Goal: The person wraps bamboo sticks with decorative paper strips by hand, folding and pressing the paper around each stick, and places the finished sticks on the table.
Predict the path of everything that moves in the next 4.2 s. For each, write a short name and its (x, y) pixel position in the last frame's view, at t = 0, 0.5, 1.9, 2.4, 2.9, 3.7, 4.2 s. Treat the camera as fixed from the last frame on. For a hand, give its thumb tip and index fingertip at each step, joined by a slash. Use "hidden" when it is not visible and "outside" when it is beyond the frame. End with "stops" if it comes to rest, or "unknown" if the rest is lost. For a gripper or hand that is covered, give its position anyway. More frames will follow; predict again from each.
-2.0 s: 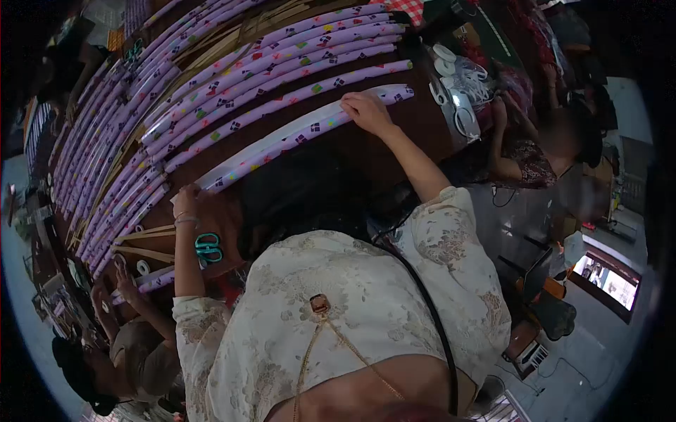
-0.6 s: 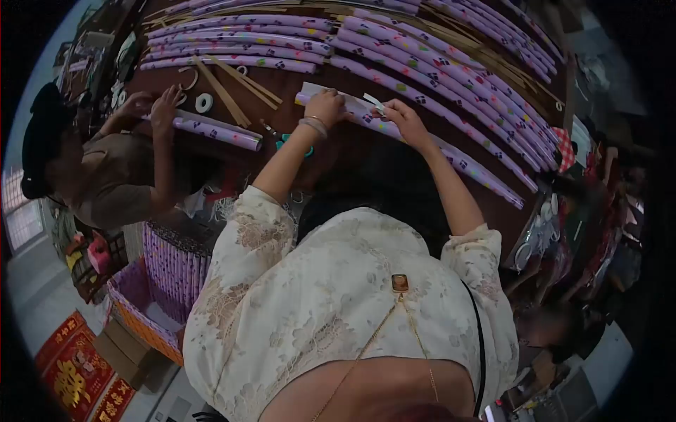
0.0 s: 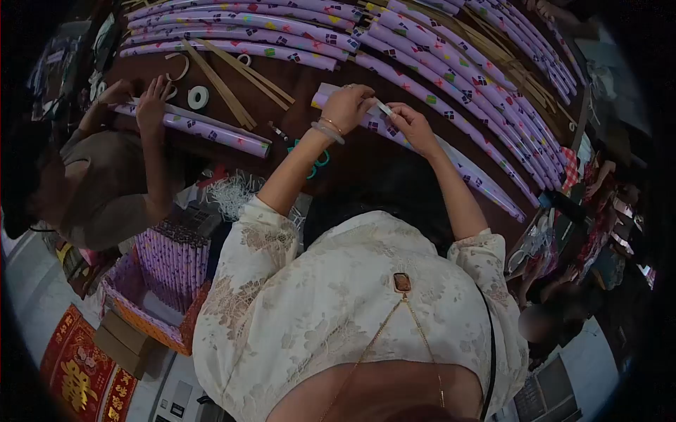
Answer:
small white tape roll: (384, 109) (384, 111) (401, 117) (462, 154) (466, 159) (462, 155) (462, 154)
left hand: (375, 102)/(370, 92) (329, 88)/(324, 87) (324, 86)/(314, 81) stops
right hand: (392, 117)/(389, 118) (374, 114)/(381, 111) (389, 115)/(398, 114) (456, 149)/(459, 150) (461, 155)/(467, 156) (458, 152)/(465, 153) (457, 151)/(465, 154)

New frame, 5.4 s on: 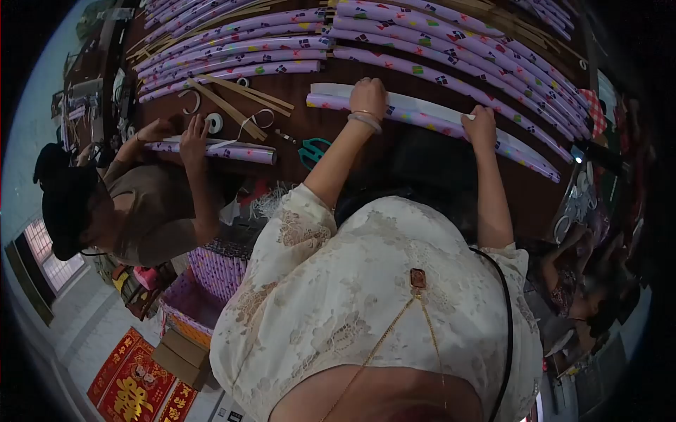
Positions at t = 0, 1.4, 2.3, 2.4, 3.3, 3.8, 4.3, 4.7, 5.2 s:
purple patterned paper-wrapped stick: (444, 121) (455, 125) (474, 135) (473, 135) (476, 135) (487, 139) stops
small white tape roll: (471, 117) (476, 120) (544, 160) (545, 159) (544, 156) (546, 160) (560, 171) stops
left hand: (384, 92)/(380, 89) (450, 112)/(437, 106) (445, 111)/(430, 105) (446, 111)/(431, 106) (437, 105)/(439, 96) (529, 148)/(528, 145) (527, 147)/(526, 143) (527, 147)/(526, 144) (525, 148)/(536, 142)
right hand: (464, 118)/(472, 116) (466, 121)/(477, 118) (540, 158)/(543, 157) (540, 156)/(543, 157) (538, 154)/(542, 156) (542, 159)/(546, 161) (557, 169)/(558, 171) stops

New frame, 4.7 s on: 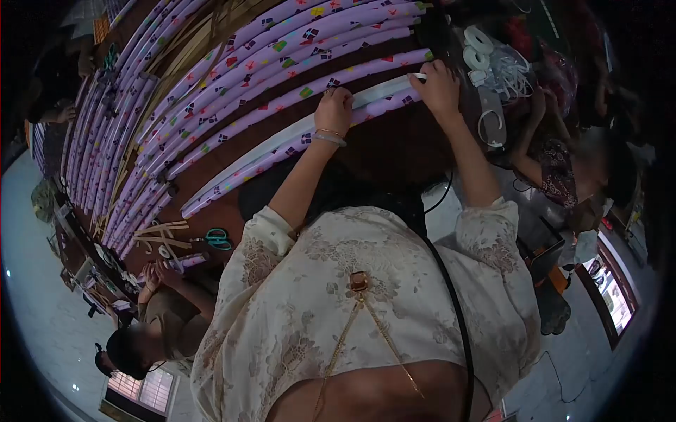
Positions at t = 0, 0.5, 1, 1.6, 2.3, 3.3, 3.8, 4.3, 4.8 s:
purple patterned paper-wrapped stick: (296, 138) (298, 137) (327, 127) (305, 136) (307, 135) (304, 139) (292, 137) (299, 146) (275, 160)
small white tape roll: (419, 76) (421, 76) (423, 76) (428, 80) (426, 73) (423, 75) (457, 77) (457, 87) (457, 87)
left hand: (350, 98)/(348, 96) (350, 100)/(358, 83) (358, 100)/(373, 90) (413, 78)/(410, 78) (418, 77)/(416, 75) (421, 80)/(419, 78) (412, 77)/(415, 74) (420, 85)/(432, 64) (212, 187)/(207, 187)
right hand: (413, 76)/(426, 74) (413, 76)/(424, 74) (418, 79)/(425, 76) (427, 82)/(430, 78) (428, 83)/(429, 74) (429, 84)/(428, 77) (464, 86)/(467, 76) (447, 120)/(451, 111) (334, 138)/(332, 129)

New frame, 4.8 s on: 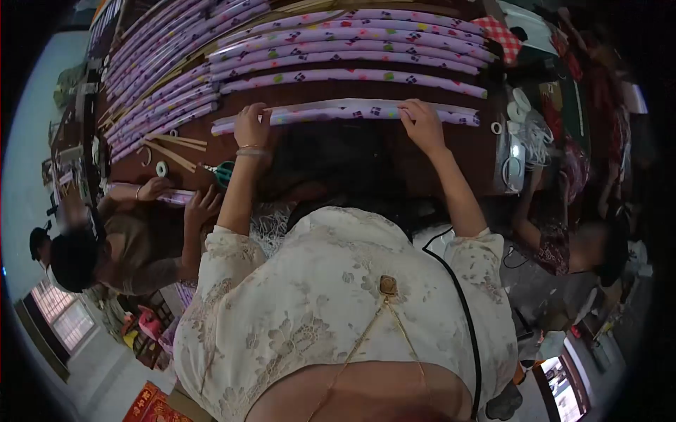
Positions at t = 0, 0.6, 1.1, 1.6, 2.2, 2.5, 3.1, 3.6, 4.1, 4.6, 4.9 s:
purple patterned paper-wrapped stick: (343, 110) (323, 110) (322, 111) (325, 109) (323, 110) (325, 110) (334, 109) (338, 112) (333, 113) (325, 112) (321, 114)
right hand: (402, 113)/(402, 107) (387, 105)/(387, 95) (387, 99)/(387, 97) (387, 99)/(384, 96) (380, 100)/(382, 97) (395, 101)/(396, 99) (446, 109)/(440, 103) (451, 113)/(447, 108) (446, 112)/(444, 110) (372, 104)/(371, 95) (351, 106)/(351, 103)

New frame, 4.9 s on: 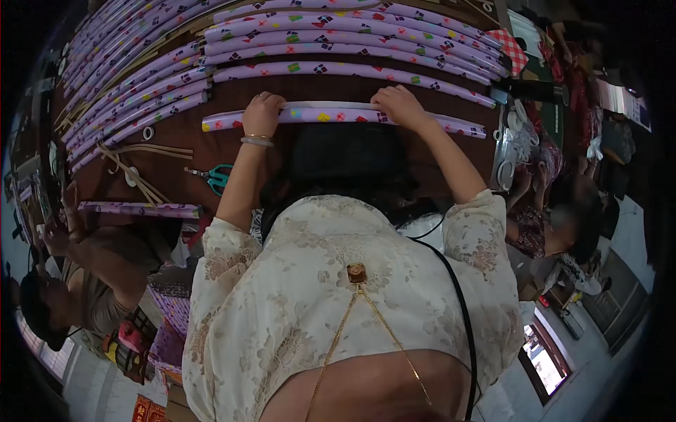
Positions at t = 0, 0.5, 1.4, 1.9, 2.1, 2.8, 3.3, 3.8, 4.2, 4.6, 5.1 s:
purple patterned paper-wrapped stick: (343, 113) (349, 113) (359, 112) (335, 112) (322, 113) (306, 109) (307, 110) (311, 108) (313, 109) (318, 108) (327, 114)
left hand: (279, 102)/(281, 102) (280, 103)/(282, 101) (284, 103)/(288, 99) (212, 118)/(212, 114) (208, 116)/(208, 110) (215, 116)/(211, 109) stops
right hand: (376, 107)/(376, 103) (428, 111)/(426, 103) (450, 115)/(443, 108) (447, 113)/(445, 110) (418, 100)/(414, 98) (218, 117)/(216, 113) (219, 116)/(219, 109) (218, 116)/(220, 110) (219, 116)/(224, 110) (222, 113)/(224, 108) (376, 91)/(377, 90)

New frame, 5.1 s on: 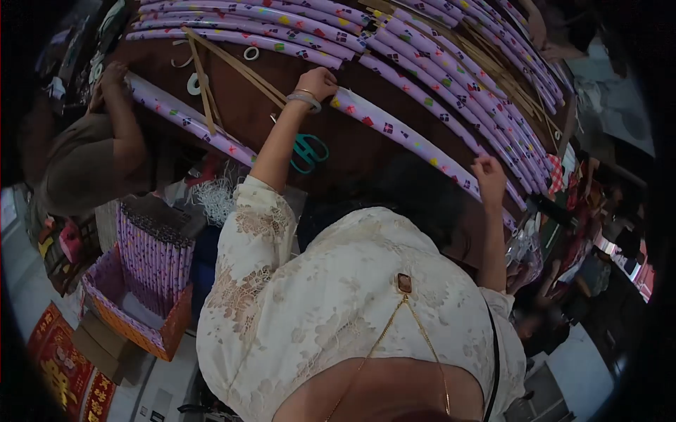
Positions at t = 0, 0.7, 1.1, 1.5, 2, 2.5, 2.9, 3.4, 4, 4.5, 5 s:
purple patterned paper-wrapped stick: (433, 155) (450, 167) (438, 158) (451, 169) (462, 178) (466, 180) (458, 175) (447, 170) (459, 175) (453, 169) (449, 165)
white tape backing strip: hidden (347, 93) (447, 154) (517, 240) (525, 237) (523, 233) (532, 277) (537, 230) hidden hidden hidden
left hand: (336, 90)/(332, 81) (338, 99)/(339, 90) (341, 106)/(341, 95) (352, 109)/(358, 96) (436, 156)/(438, 147) (425, 154)/(425, 145) (424, 156)/(427, 148) (419, 154)/(423, 145) (429, 157)/(429, 151) (418, 149)/(427, 145) (417, 153)/(425, 149)
right hand: (477, 163)/(476, 161) (345, 93)/(357, 91) (480, 177)/(481, 175) (524, 263)/(526, 263) (485, 203)/(492, 197) (511, 229)/(511, 225) (538, 300)/(535, 298) (538, 217)/(534, 213) (537, 239)/(536, 235) (484, 207)/(491, 197) (484, 205)/(491, 197)

